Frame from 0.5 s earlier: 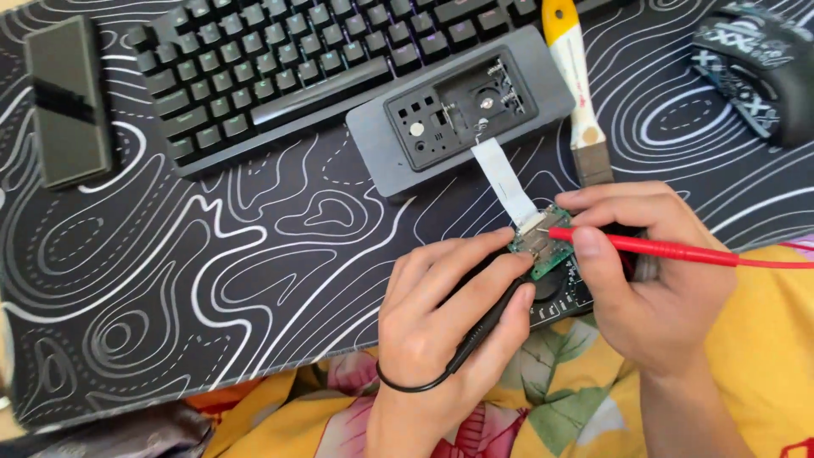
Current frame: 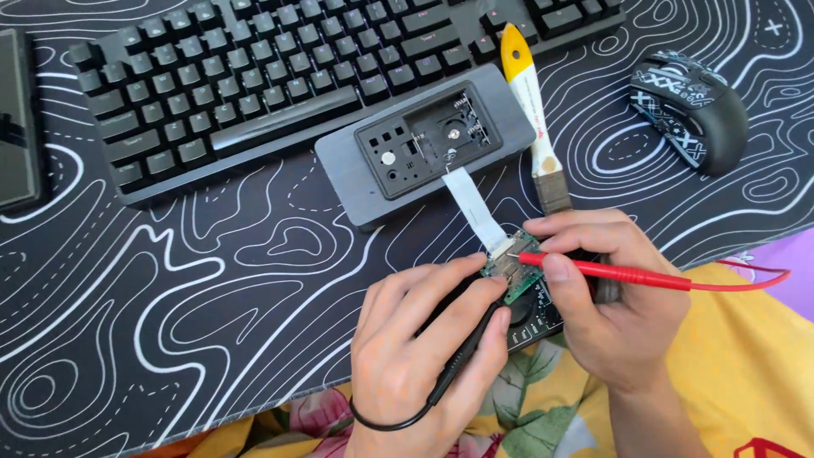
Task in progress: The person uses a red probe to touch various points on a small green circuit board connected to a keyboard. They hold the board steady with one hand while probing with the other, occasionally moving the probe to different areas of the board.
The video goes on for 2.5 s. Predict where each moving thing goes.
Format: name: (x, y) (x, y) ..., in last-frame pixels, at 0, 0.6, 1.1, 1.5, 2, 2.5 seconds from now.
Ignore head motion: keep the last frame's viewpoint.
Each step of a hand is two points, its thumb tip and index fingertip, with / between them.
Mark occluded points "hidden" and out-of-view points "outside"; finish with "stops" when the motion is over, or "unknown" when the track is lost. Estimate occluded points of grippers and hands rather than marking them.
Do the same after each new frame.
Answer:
left hand: (503, 311)/(505, 285) (504, 310)/(505, 285) (505, 305)/(505, 285) (502, 296)/(503, 282) (501, 290)/(505, 280) (508, 307)/(504, 282)
right hand: (552, 248)/(550, 248) (552, 253)/(551, 251) (556, 259)/(552, 250) (557, 262)/(553, 250) (564, 258)/(561, 251) (553, 258)/(544, 246)

